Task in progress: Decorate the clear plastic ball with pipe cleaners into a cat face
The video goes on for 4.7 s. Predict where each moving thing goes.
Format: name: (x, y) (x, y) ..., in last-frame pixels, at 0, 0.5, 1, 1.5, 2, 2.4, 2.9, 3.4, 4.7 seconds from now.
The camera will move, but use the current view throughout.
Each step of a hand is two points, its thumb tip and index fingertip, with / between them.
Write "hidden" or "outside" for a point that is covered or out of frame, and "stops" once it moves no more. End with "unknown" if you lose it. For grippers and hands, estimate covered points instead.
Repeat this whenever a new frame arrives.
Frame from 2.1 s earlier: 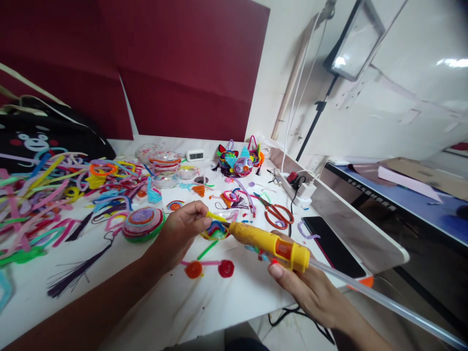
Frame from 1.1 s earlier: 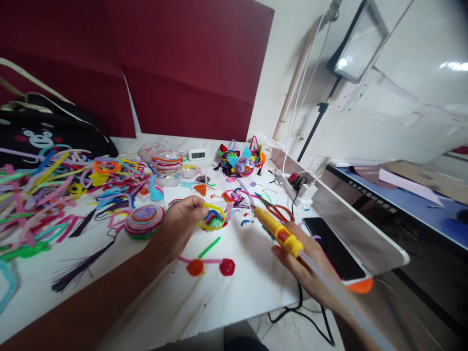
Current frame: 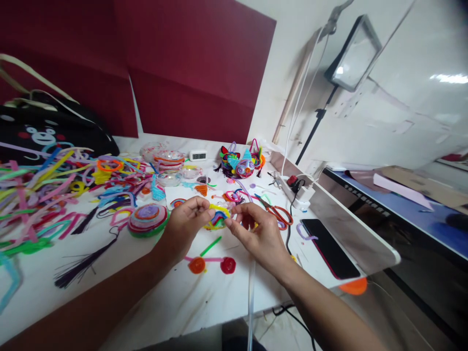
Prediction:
clear plastic ball with yellow-rimmed pipe cleaner eyes: (217, 217) (218, 218) (219, 219) (219, 222) (215, 222) (223, 224) (223, 227) (227, 226) (229, 228)
left hand: (215, 210)/(208, 210) (217, 213)/(209, 213) (216, 213)/(209, 212) (218, 214)/(211, 214) (217, 211)/(211, 210) (224, 215)/(217, 211) (224, 217)/(218, 216) (224, 221)/(221, 217) (226, 226)/(222, 224)
right hand: (228, 221)/(231, 216) (223, 217)/(231, 217) (223, 219)/(231, 220) (225, 222)/(235, 211) (225, 220)/(226, 195) (232, 224)/(228, 199) (232, 227)/(231, 199) (234, 227)/(235, 199) (239, 228)/(240, 199)

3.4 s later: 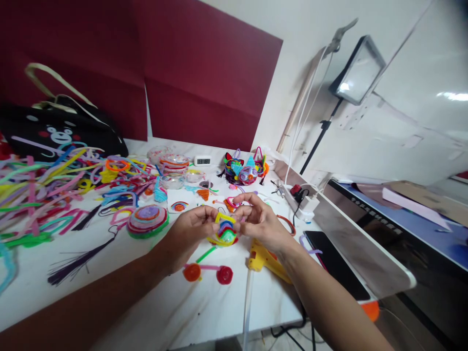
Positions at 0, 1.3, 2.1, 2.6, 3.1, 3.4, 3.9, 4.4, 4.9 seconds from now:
clear plastic ball with yellow-rimmed pipe cleaner eyes: (225, 231) (228, 233) (227, 235) (227, 234) (227, 236) (227, 237) (227, 236) (228, 231) (226, 218)
left hand: (223, 226)/(220, 222) (225, 231)/(221, 228) (226, 232)/(222, 230) (225, 232)/(222, 230) (226, 236)/(219, 234) (224, 239)/(221, 237) (223, 239)/(221, 237) (224, 228)/(222, 217) (221, 214)/(210, 200)
right hand: (232, 233)/(236, 204) (238, 234)/(240, 204) (239, 237)/(238, 207) (238, 234)/(240, 207) (230, 230)/(236, 209) (230, 233)/(236, 210) (232, 237)/(239, 210) (233, 226)/(241, 206) (231, 213)/(243, 200)

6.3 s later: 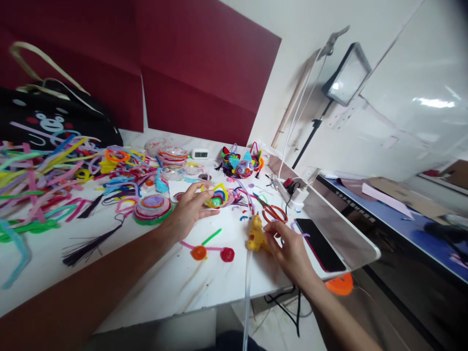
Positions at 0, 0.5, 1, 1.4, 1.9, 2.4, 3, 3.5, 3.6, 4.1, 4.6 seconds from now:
yellow hot glue gun: (258, 237) (259, 238) (267, 231) (286, 223) (277, 219) (277, 217) (275, 215) (276, 214) (276, 214) (286, 205) hidden
clear plastic ball with yellow-rimmed pipe cleaner eyes: (216, 197) (218, 199) (219, 200) (222, 202) (224, 202) stops
left hand: (215, 191)/(212, 187) (217, 193)/(215, 187) (217, 194)/(214, 188) (221, 195)/(216, 188) (225, 202)/(219, 190) (226, 204)/(220, 190) (225, 206)/(220, 189) (227, 204)/(221, 190) (228, 204)/(221, 190) (223, 198)/(223, 193) (224, 199)/(224, 194)
right hand: (266, 235)/(265, 235) (271, 249)/(263, 238) (273, 242)/(265, 229) (275, 237)/(268, 225) (269, 233)/(262, 225) (270, 232)/(260, 226) (269, 231)/(258, 222) (269, 229)/(260, 225) (269, 229)/(260, 226) (275, 217)/(265, 219) unknown

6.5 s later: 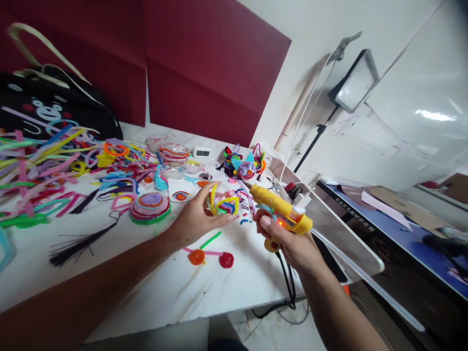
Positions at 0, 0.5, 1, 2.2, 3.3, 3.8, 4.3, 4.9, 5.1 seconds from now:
yellow hot glue gun: (269, 216) (283, 229) (280, 227) (282, 227) (284, 228) (284, 229) (285, 232) stops

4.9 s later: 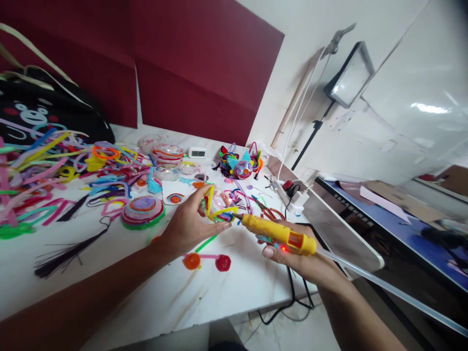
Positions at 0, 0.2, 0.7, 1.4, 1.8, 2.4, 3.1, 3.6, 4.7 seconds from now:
yellow hot glue gun: (282, 235) (279, 234) (278, 233) (280, 233) (281, 233) (283, 237) (261, 234) (242, 234) (243, 236)
left hand: (228, 222)/(213, 188) (228, 222)/(215, 187) (228, 223)/(214, 187) (228, 223)/(214, 187) (228, 223)/(213, 187) (229, 223)/(214, 189) (226, 211)/(214, 189) (226, 214)/(213, 189) (225, 221)/(213, 190)
right hand: (263, 250)/(266, 246) (261, 249)/(263, 244) (259, 247)/(259, 244) (260, 247)/(256, 237) (261, 248)/(262, 246) (263, 251)/(260, 240) (259, 245)/(260, 233) (251, 238)/(244, 222) (220, 215)/(236, 195)

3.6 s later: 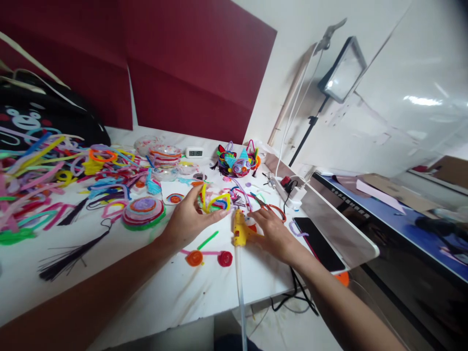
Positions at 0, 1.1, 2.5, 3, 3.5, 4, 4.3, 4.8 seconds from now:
clear plastic ball with yellow-rimmed pipe cleaner eyes: (215, 201) (216, 204) (227, 193) (226, 194) (225, 195) (213, 187) (207, 187) (207, 192)
left hand: (225, 211)/(211, 187) (225, 218)/(212, 188) (211, 199)/(208, 199) (207, 200)/(208, 197) (208, 200)/(209, 198) (203, 191)/(195, 193) (195, 188)/(187, 190) (195, 191)/(192, 189)
right hand: (251, 234)/(243, 218) (220, 212)/(235, 192) (246, 193)/(242, 185) (250, 197)/(243, 182) (245, 199)/(240, 184) (258, 187)/(253, 191) (258, 203)/(257, 209) (256, 212)/(255, 217)

